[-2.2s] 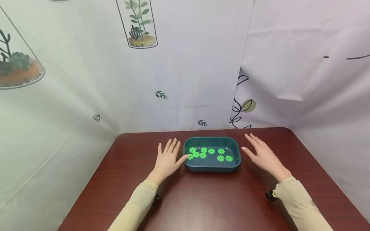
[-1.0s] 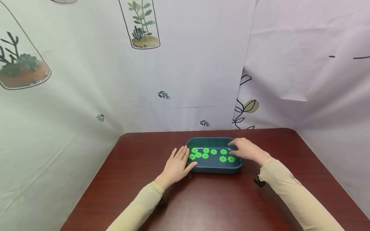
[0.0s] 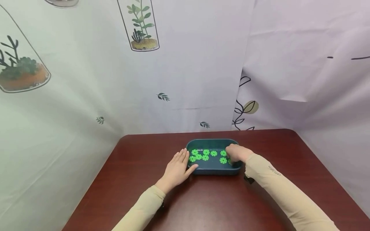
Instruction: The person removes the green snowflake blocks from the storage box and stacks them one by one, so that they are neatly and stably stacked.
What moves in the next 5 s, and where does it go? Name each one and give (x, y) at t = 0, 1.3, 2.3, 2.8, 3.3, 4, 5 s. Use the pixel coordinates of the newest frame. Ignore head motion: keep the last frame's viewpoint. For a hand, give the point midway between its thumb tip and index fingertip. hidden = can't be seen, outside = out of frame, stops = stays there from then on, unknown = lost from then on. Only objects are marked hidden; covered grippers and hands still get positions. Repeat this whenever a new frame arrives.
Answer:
green snowflake block: (230, 161) (230, 139) (254, 151) (253, 153) stops
right hand: (230, 165) (230, 137) (255, 149) (255, 153) (253, 151) (247, 140) (220, 158)

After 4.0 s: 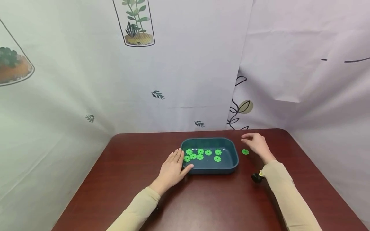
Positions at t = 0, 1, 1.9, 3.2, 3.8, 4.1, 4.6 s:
green snowflake block: (217, 159) (217, 159) (217, 159) (214, 157) (217, 139) (227, 134) (244, 136)
right hand: (241, 139) (215, 157) (216, 162) (213, 157) (217, 139) (228, 134) (245, 135)

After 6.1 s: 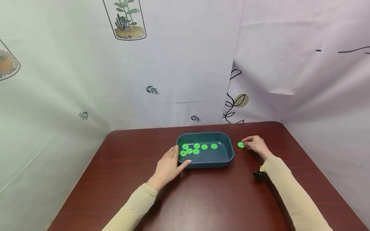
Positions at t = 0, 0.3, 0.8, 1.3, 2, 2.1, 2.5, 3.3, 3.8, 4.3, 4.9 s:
right hand: (242, 144) (242, 143) (243, 144) (239, 144) (239, 132) (238, 130) (227, 125) (208, 138) (209, 145) (210, 150) (211, 154)

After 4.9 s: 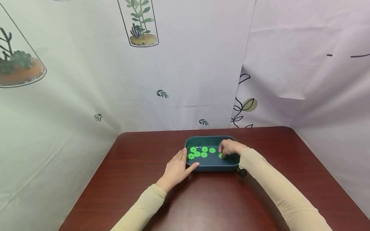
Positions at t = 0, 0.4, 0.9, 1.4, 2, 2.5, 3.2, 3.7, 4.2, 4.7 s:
green snowflake block: (221, 156) (220, 155) (221, 151) (216, 135) (222, 126) (243, 117) (250, 133) (248, 147) stops
right hand: (220, 157) (217, 157) (220, 151) (215, 135) (221, 125) (244, 116) (252, 132) (249, 145) (248, 148) (247, 148)

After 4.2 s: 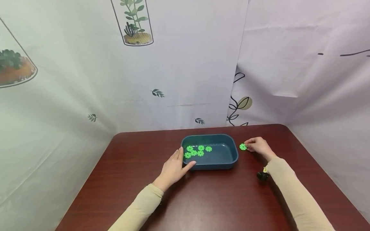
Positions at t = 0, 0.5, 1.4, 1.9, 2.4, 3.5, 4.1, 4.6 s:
right hand: (244, 146) (243, 145) (241, 148) (241, 148) (243, 146) (212, 131) (206, 140) (204, 147)

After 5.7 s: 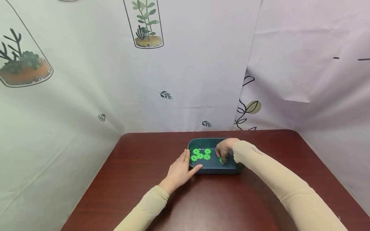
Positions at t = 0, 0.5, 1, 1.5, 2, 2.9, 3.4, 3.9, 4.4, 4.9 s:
green snowflake block: (221, 160) (225, 162) (225, 162) (224, 160) (224, 156) (232, 137) (245, 135) (251, 143) (251, 150) (251, 151)
right hand: (220, 163) (223, 165) (222, 165) (222, 164) (221, 157) (231, 135) (245, 133) (250, 141) (252, 148) (253, 150)

